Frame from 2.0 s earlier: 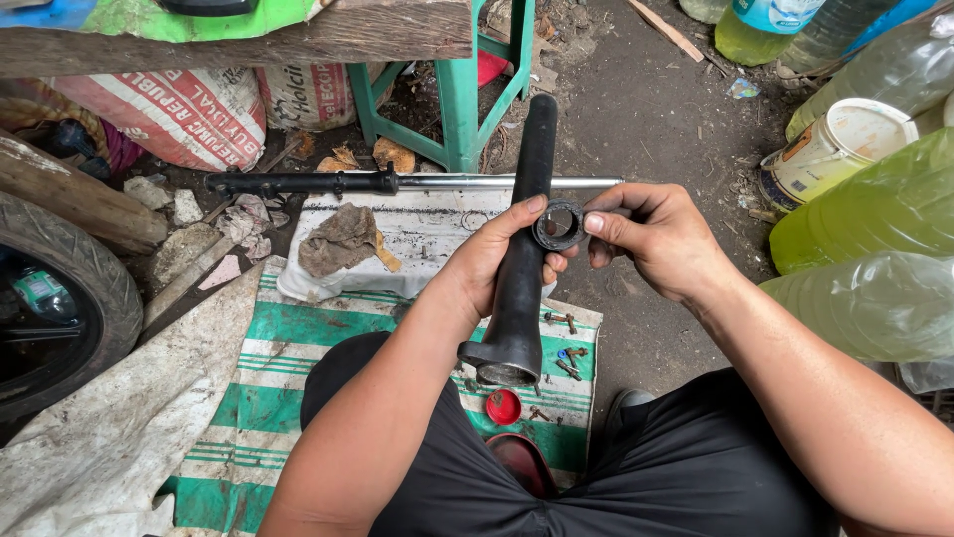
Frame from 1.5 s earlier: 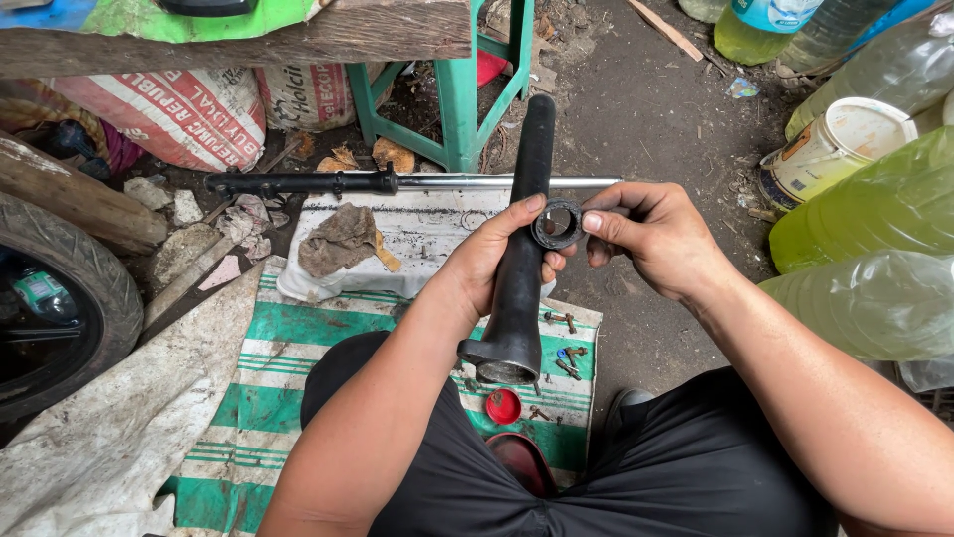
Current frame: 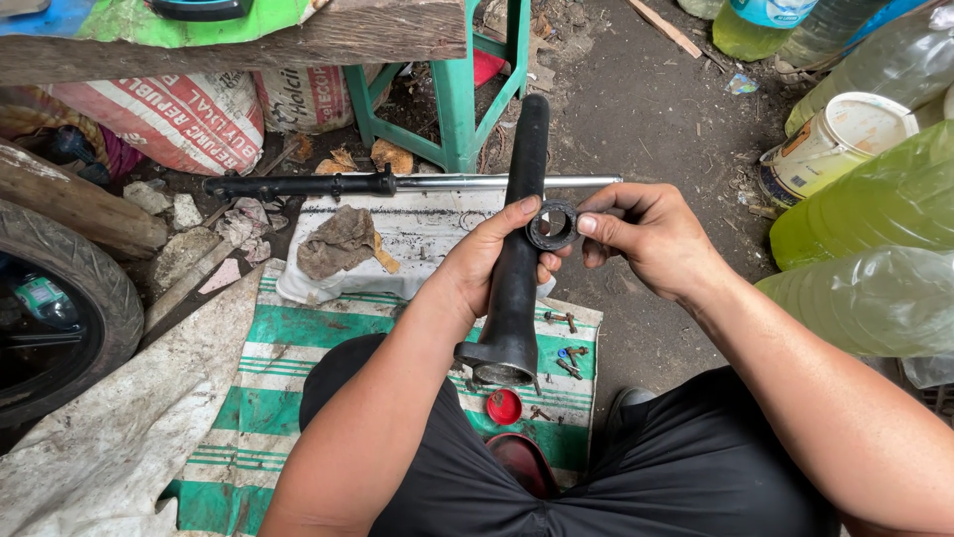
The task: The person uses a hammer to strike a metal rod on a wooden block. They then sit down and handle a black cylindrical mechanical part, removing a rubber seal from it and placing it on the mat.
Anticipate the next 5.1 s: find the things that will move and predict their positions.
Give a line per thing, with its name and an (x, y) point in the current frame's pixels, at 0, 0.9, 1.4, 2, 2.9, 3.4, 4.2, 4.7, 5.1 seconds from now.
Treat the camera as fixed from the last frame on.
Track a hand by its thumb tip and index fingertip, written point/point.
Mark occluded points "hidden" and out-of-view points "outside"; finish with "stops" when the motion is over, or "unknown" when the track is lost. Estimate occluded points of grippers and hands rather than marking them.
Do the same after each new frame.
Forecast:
black cylindrical fork tube: (519, 246) (517, 245) (515, 238) (440, 204) (453, 212) (449, 207) (452, 208) stops
black rubber seal ring: (550, 225) (549, 224) (556, 221) (575, 225) (598, 190) (582, 205) (574, 214) (566, 220) (562, 226)
left hand: (533, 191)/(543, 225) (532, 190)/(540, 224) (532, 193)/(531, 224) (431, 162)/(442, 178) (444, 156)/(458, 171) (440, 162)/(451, 177) stops
right hand: (581, 216)/(580, 217) (579, 217)/(579, 217) (571, 228)/(571, 212) (561, 260)/(581, 167) (597, 222)/(609, 162) (583, 236)/(589, 179) (576, 244)/(577, 190) (567, 253)/(570, 197) (562, 257)/(564, 202)

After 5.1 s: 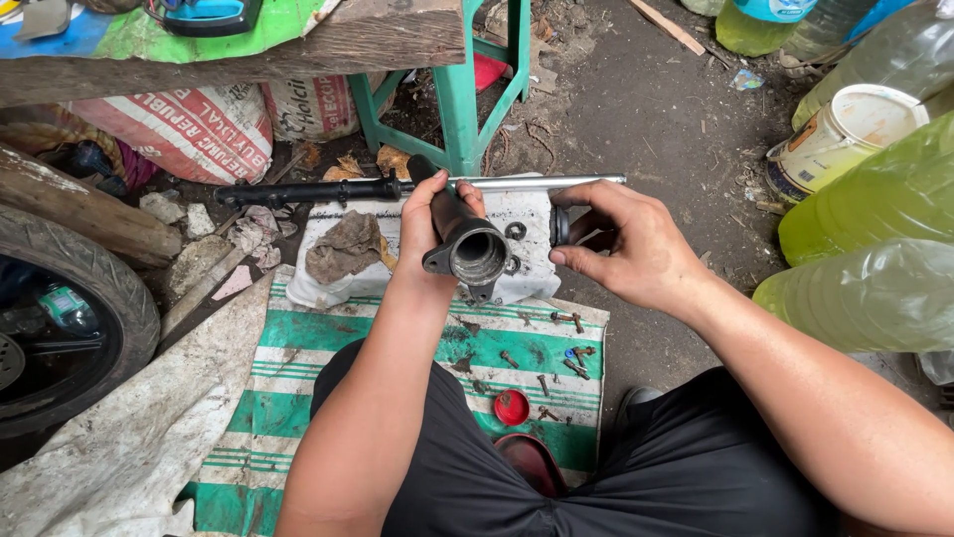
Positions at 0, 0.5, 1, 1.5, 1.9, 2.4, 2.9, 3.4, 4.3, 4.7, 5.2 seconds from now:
black cylindrical fork tube: (455, 219) (456, 220) (457, 215) (356, 145) (444, 93) (469, 108) (436, 163) (447, 178) (427, 182) (408, 133) (386, 196)
black rubber seal ring: (559, 227) (556, 230) (551, 226) (605, 172) (598, 186) (595, 180) (602, 173) (598, 173) (591, 183) (598, 184) (571, 272)
left hand: (446, 169)/(456, 182) (444, 173)/(454, 185) (448, 175)/(456, 189) (424, 152)/(381, 136) (477, 108)/(444, 86) (489, 132)/(469, 118) (458, 194)/(445, 176) (465, 219)/(445, 192) (448, 235)/(436, 222) (448, 132)/(433, 118) (366, 161)/(384, 166)
right hand: (559, 257)/(560, 203) (555, 261)/(556, 208) (554, 257)/(552, 204) (605, 201)/(605, 153) (599, 216)/(599, 169) (598, 211)/(594, 161) (605, 203)/(600, 151) (602, 206)/(596, 153) (594, 216)/(587, 162) (601, 216)/(590, 168) (573, 302)/(551, 217)

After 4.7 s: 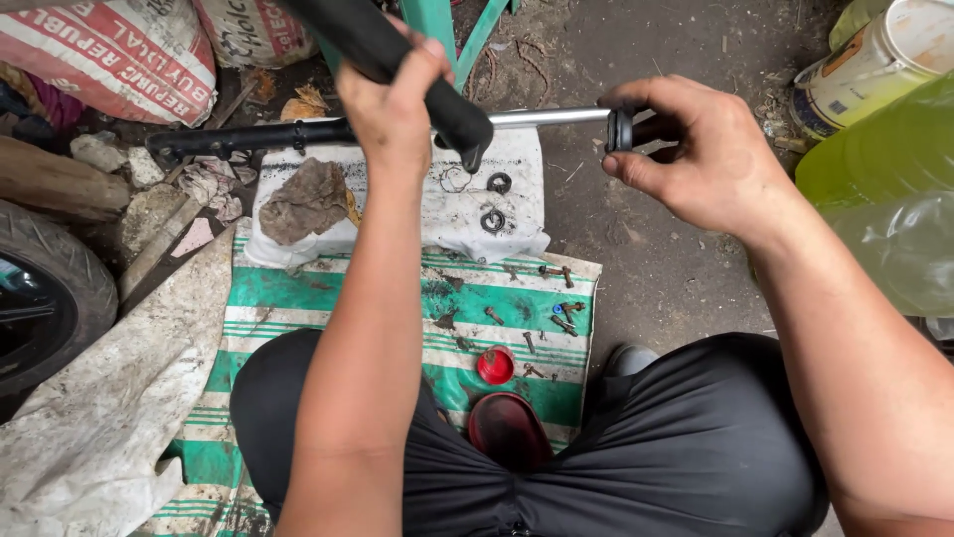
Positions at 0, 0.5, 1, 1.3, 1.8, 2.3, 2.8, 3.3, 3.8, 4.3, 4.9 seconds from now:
black cylindrical fork tube: (380, 52) (362, 131) (414, 160) (419, 168) (438, 170) (439, 171) (440, 172) (441, 170) stops
black rubber seal ring: (619, 130) (572, 245) (486, 318) (488, 325) (491, 333) (497, 335) (494, 338) (492, 345) (488, 343) (491, 339) (496, 334)
left hand: (431, 52)/(411, 31) (334, 87)/(358, 93) (399, 115)/(417, 133) (406, 119)/(422, 136) (429, 135)/(445, 142) (429, 141)/(446, 147) (430, 139)/(446, 149) (435, 143)/(445, 147) (434, 142)/(445, 148) (439, 142)/(450, 151) (442, 139)/(456, 147)
right hand: (618, 170)/(611, 107) (572, 282)/(553, 174) (495, 357)/(473, 217) (499, 364)/(472, 228) (499, 372)/(474, 244) (502, 371)/(482, 248) (498, 374)/(479, 252) (495, 383)/(477, 260) (491, 382)/(476, 260) (497, 377)/(480, 257) (501, 369)/(488, 250)

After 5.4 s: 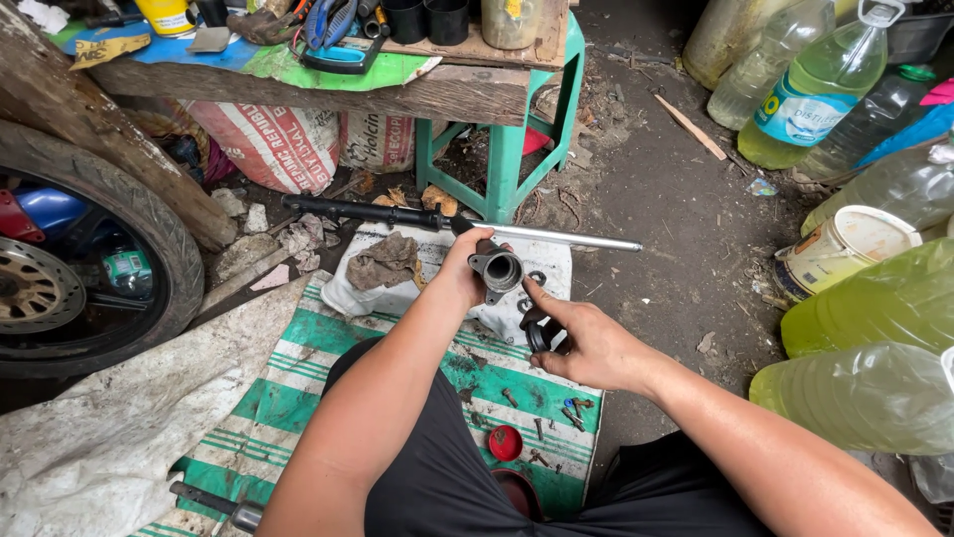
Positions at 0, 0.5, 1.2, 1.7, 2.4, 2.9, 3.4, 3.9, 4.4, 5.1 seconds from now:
black cylindrical fork tube: (486, 252) (484, 253) (486, 251) (487, 249) (487, 249) (486, 250) (477, 244) (459, 240) stops
black rubber seal ring: (538, 339) (536, 338) (539, 336) (539, 338) (540, 337) (539, 336) (548, 304) (563, 259) (556, 262) (548, 277)
left hand: (488, 232)/(491, 242) (488, 232)/(489, 242) (487, 231)/(488, 241) (490, 229)/(492, 239) (489, 231)/(491, 240) (489, 230)/(493, 240) (482, 223)/(489, 234) (472, 218)/(477, 232) (478, 222)/(483, 236) (483, 226)/(482, 238)
right hand: (541, 362)/(531, 283) (540, 364)/(530, 284) (543, 360)/(533, 283) (544, 360)/(535, 282) (544, 360)/(535, 282) (544, 359)/(536, 281) (552, 333)/(550, 260) (555, 279)/(571, 238) (549, 280)/(565, 241) (546, 288)/(559, 270)

